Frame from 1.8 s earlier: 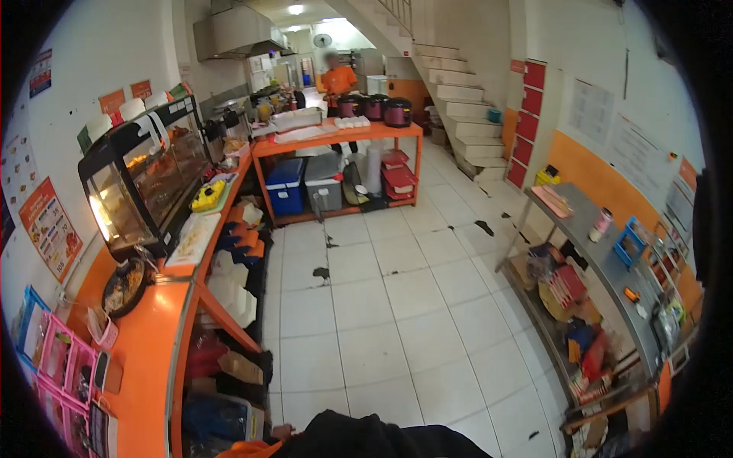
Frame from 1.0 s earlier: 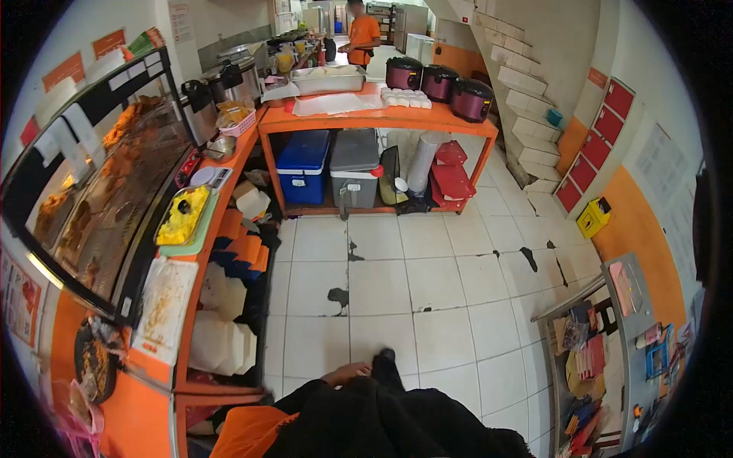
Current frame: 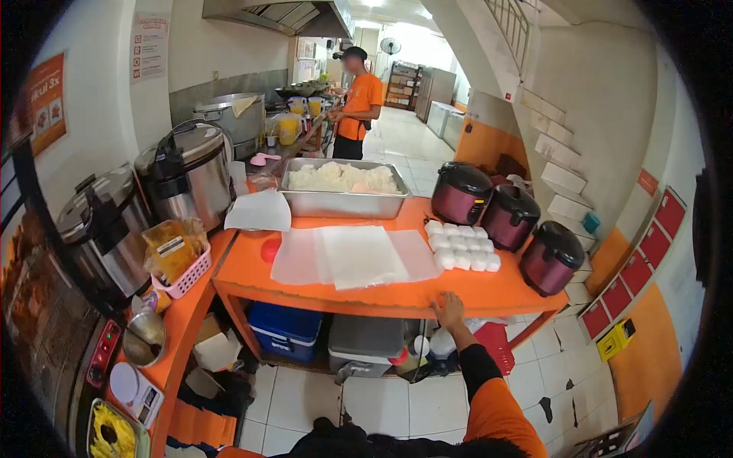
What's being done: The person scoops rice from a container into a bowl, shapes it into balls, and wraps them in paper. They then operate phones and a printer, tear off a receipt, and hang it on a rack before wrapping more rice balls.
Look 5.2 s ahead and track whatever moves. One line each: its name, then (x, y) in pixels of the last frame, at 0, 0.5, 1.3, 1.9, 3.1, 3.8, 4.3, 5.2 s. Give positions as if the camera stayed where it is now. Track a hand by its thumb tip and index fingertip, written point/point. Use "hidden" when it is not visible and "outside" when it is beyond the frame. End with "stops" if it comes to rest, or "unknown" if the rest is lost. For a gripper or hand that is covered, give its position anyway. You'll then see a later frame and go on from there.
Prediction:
left hand: (333, 404)/(331, 404) (323, 373)/(321, 377) (325, 378)/(327, 381) (332, 373)/(331, 375) (339, 371)/(331, 378) (341, 366)/(330, 373) stops

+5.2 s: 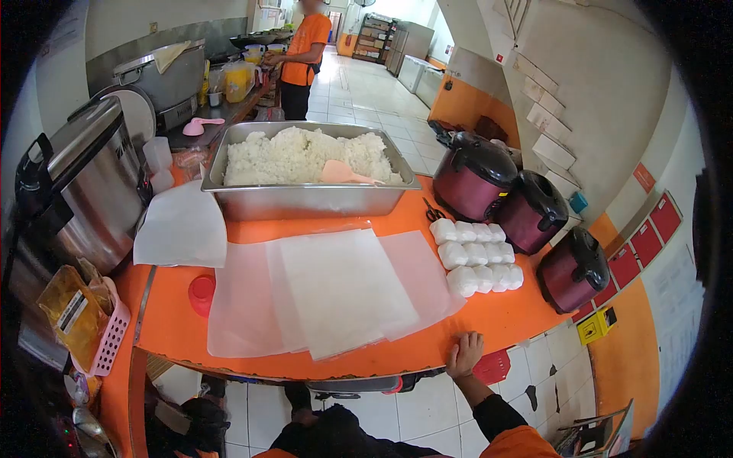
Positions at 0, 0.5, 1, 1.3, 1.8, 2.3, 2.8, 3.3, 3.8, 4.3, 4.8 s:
left hand: (326, 411)/(312, 411) (326, 414)/(312, 414) (326, 414)/(312, 414) (327, 414)/(312, 413) (327, 412)/(312, 412) (325, 411)/(311, 410) (326, 411)/(311, 410) (326, 413)/(311, 411) (324, 417)/(307, 414) (293, 415)/(296, 412) (308, 303)/(287, 275)

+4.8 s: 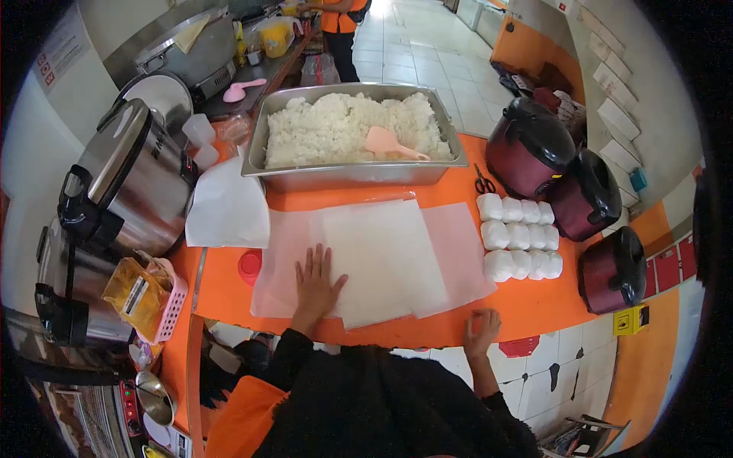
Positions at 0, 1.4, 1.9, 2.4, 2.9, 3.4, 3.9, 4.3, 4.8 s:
small red plastic bowl: (251, 267) (285, 281) (256, 278) (264, 179) (288, 145) (295, 146) (293, 138) (303, 135) (310, 133)
peach plastic rice paddle: (388, 143) (388, 143) (388, 143) (385, 142) (381, 157) (326, 137) (340, 115) (337, 127) (322, 129)
translucent plastic sheet: (291, 263) (289, 256) (276, 270) (272, 254) stops
left hand: (345, 277)/(327, 250) (286, 290)/(271, 265) (253, 278)/(254, 266) (260, 206)/(254, 148) (279, 162)/(289, 123) (292, 159)/(291, 124) (292, 153)/(287, 117) (301, 149)/(297, 116) (311, 147)/(302, 115)
right hand: (472, 320)/(477, 311) (329, 299)/(328, 271) (351, 283)/(355, 257) (396, 153)/(403, 142) (390, 155)/(401, 153) (339, 142)/(342, 142) (353, 113)/(359, 111) (344, 128)/(351, 125) (320, 137)/(329, 135)

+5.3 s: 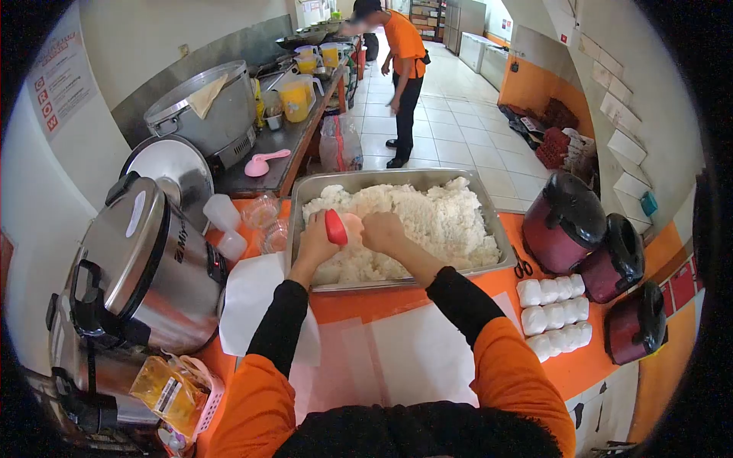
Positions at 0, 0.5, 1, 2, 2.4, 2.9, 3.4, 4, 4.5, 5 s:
small red plastic bowl: (336, 227) (323, 220) (311, 220) (322, 222) (327, 233) (322, 227) (319, 225) (324, 225) (383, 229) (504, 301)
peach plastic rice paddle: (354, 228) (335, 214) (331, 219) (329, 216) (363, 230) (350, 212) (320, 223) (327, 219) (397, 262) (506, 318)
molded rice ball: hidden hidden hidden hidden hidden hidden hidden hidden (383, 225) (503, 297)
left hand: (341, 243)/(326, 211) (337, 231)/(307, 202) (343, 229)/(300, 202) (345, 234)/(310, 204) (335, 250)/(314, 220) (340, 240)/(313, 211) (344, 231)/(306, 207) (348, 237)/(312, 208) (405, 257)/(372, 208) (344, 244)/(349, 222)
right hand: (364, 237)/(370, 232) (353, 232)/(359, 223) (347, 240)/(341, 226) (346, 221)/(343, 209) (372, 239)/(378, 224) (360, 231)/(367, 205) (337, 241)/(334, 232) (346, 234)/(341, 224) (410, 235)/(374, 239) (526, 309)/(492, 298)

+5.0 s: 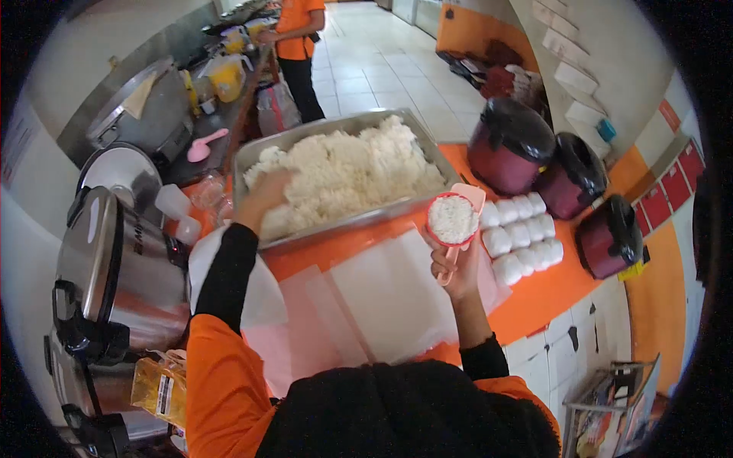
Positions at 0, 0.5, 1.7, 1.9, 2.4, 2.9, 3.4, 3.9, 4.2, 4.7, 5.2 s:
small red plastic bowl: (452, 220) (492, 265) (458, 257) (478, 229) (325, 217) (286, 175) (287, 175) (286, 177) (291, 178) (292, 182) (305, 183)
peach plastic rice paddle: (457, 235) (507, 271) (458, 240) (488, 211) (356, 199) (315, 132) (300, 141) (302, 161) (307, 160) (323, 145) (335, 169)
molded rice ball: (452, 218) (491, 262) (456, 265) stops
left hand: (286, 198)/(287, 177) (340, 196)/(344, 182) (386, 330)/(393, 295) (397, 320)/(400, 284) (357, 234)/(318, 204) (298, 191)/(274, 168) (301, 190)/(277, 172) (302, 190)/(277, 170) (302, 193)/(281, 172) (303, 198)/(287, 170) (311, 201)/(300, 171)
right hand: (478, 224)/(438, 218) (514, 270)/(491, 270) (454, 266)/(468, 240) (478, 232)/(482, 219) (362, 218)/(354, 210) (328, 137)/(326, 123) (312, 139)/(314, 135) (320, 161)/(321, 155) (325, 159)/(323, 153) (345, 152)/(340, 144) (344, 172)/(346, 164)

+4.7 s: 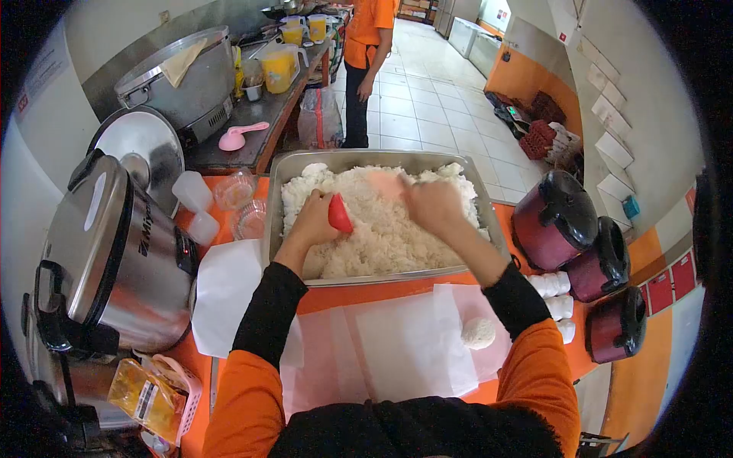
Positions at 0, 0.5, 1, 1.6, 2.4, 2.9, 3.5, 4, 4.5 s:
small red plastic bowl: (339, 214) (353, 218) (355, 219) (368, 234) (364, 221) (348, 196) (354, 202) stops
peach plastic rice paddle: (387, 184) (388, 210) (386, 208) (396, 237) (379, 218) (400, 189) (380, 205) (360, 205) (360, 204)
left hand: (348, 235)/(335, 197) (356, 241)/(350, 204) (363, 245)/(356, 199) (368, 258)/(365, 223) (366, 246)/(361, 205) (369, 213)/(335, 172) (369, 226)/(341, 179) stops
right hand: (411, 200)/(405, 189) (398, 217)/(400, 207) (407, 220)/(411, 215) (402, 246)/(412, 250) (384, 234)/(392, 232) (417, 208)/(410, 198) (398, 215)/(388, 219) (376, 222)/(371, 211) (379, 224)/(373, 211)

